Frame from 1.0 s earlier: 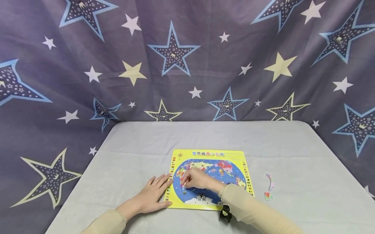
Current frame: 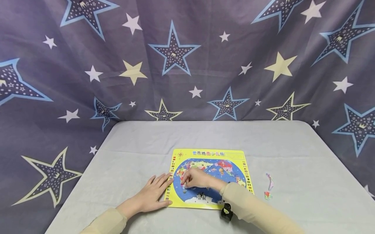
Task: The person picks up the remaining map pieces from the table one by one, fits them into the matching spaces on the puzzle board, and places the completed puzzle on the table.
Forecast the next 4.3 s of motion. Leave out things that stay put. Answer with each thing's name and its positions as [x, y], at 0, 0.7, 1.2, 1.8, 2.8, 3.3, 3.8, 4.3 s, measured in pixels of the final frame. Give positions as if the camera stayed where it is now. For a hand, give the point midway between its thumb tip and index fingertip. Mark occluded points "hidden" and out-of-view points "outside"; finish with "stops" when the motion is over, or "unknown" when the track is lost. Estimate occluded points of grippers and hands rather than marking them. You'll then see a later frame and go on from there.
right hand: [180, 185] [186, 184] [192, 182] [204, 180] [226, 178] [237, 179] [246, 183] [254, 189]

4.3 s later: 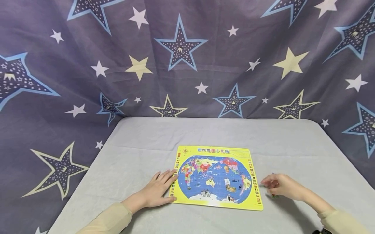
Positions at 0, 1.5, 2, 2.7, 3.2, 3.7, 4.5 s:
red and green map piece: [274, 194] [274, 193] [273, 194] [272, 194] [266, 191] [257, 185] [237, 178]
right hand: [259, 189] [266, 194] [266, 195] [264, 192] [260, 189] [252, 183] [232, 177]

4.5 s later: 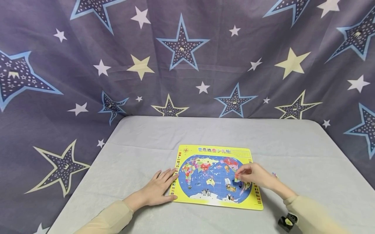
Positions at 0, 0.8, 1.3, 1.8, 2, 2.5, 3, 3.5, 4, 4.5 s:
red and green map piece: [237, 177] [217, 173] [208, 173] [202, 173] [199, 172] [194, 173] [191, 173] [190, 174] stops
right hand: [232, 176] [212, 172] [204, 171] [198, 171] [196, 171] [192, 171] [189, 171] [187, 171] stops

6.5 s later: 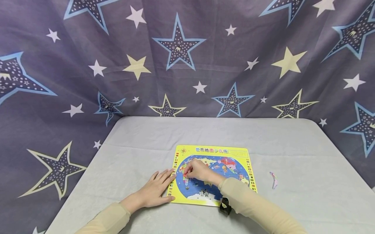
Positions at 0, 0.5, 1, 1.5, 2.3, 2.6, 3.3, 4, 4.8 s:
right hand: [181, 175] [182, 175] [186, 175] [198, 174] [229, 168] [240, 168] [258, 171] [269, 176] [266, 179]

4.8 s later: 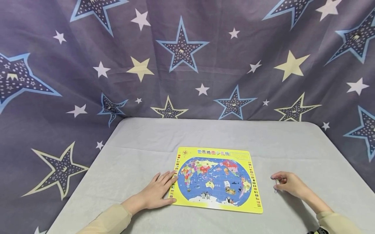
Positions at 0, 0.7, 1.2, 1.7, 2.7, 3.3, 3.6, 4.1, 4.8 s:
long curved purple map piece: [277, 183] [277, 184] [277, 185] [276, 183] [257, 182] [250, 185] [248, 184] [246, 185] [245, 187]
right hand: [268, 182] [268, 184] [269, 182] [268, 178] [250, 180] [244, 181] [243, 181] [241, 182] [240, 183]

